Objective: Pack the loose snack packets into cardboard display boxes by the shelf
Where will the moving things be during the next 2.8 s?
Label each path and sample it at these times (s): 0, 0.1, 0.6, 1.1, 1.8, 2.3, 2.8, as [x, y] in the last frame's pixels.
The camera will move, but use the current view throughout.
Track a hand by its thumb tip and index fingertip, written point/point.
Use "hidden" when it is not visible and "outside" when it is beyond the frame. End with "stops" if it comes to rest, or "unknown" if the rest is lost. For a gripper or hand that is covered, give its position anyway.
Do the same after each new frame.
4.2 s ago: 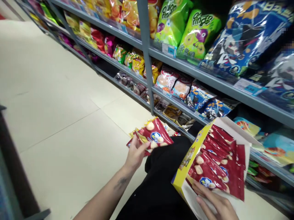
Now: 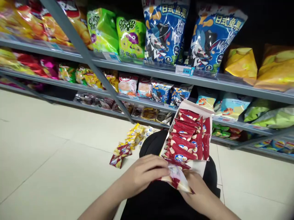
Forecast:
cardboard display box of red packets: [188, 144] [188, 145] [189, 147] [189, 147] [187, 148] [190, 149] [191, 151]
bunch of red snack packets: [176, 177] [173, 177] [179, 183] [177, 180] [183, 180] stops
left hand: [160, 175]/[171, 174] [165, 171]/[173, 170] [170, 177]/[172, 180] [163, 180]/[171, 166] [167, 151]/[165, 135] [168, 157]/[169, 143] [166, 160]/[178, 157]
right hand: [177, 183]/[175, 186] [179, 184]/[175, 185] [190, 184]/[188, 181] [191, 181]/[186, 176] [206, 185]/[204, 167] [194, 167]/[190, 154] [195, 165]/[192, 171]

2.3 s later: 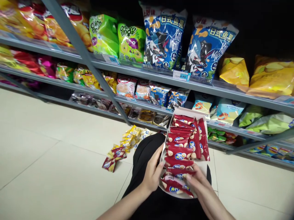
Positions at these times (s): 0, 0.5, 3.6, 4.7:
cardboard display box of red packets: [185, 153] [185, 154] [182, 140] [189, 158]
red and yellow snack packet: [109, 164] [109, 164] [121, 175] hidden
left hand: [162, 161]/[164, 146] [160, 164]/[172, 161] [124, 171]/[121, 169] unknown
right hand: [187, 171]/[185, 158] [188, 169]/[186, 175] [181, 152]/[176, 139] [173, 167]/[177, 145]

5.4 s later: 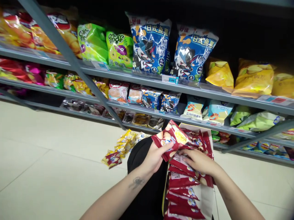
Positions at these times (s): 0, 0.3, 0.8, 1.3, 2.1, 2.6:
red and yellow snack packet: [170, 139] [180, 150] [180, 156] [184, 160] [185, 154] [183, 152]
left hand: [172, 138]/[169, 133] [181, 156]/[180, 145] [175, 162]/[180, 155] [175, 160]/[182, 158] [179, 157]/[184, 154] [174, 147]/[177, 149]
right hand: [186, 159]/[179, 155] [184, 159]/[179, 158] [187, 161]/[185, 158] [196, 154]/[185, 152] [196, 147]/[193, 141] [186, 139]/[181, 139]

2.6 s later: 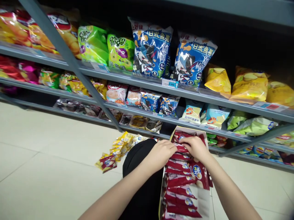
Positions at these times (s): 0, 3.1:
cardboard display box of red packets: [186, 177] [173, 171]
right hand: [184, 143]/[179, 143] [186, 169]/[190, 155]

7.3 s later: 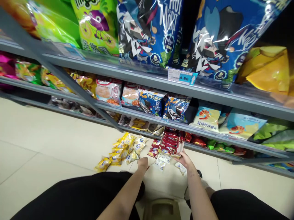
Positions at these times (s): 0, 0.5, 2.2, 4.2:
cardboard display box of red packets: [172, 142] [176, 142] [173, 144] [171, 152]
red snack packet: [145, 166] [184, 155] hidden hidden
left hand: [158, 162]/[153, 162] [180, 152]/[185, 152] [173, 151]/[175, 151] unknown
right hand: [178, 154]/[179, 147] [179, 157]/[179, 152] [181, 148]/[179, 145] [181, 164]/[178, 159]

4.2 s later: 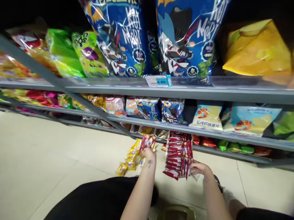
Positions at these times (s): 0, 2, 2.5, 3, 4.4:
cardboard display box of red packets: [178, 155] [181, 162] [180, 159] [179, 155] [180, 156]
red snack packet: hidden [165, 145] [167, 143] [171, 140] [176, 140]

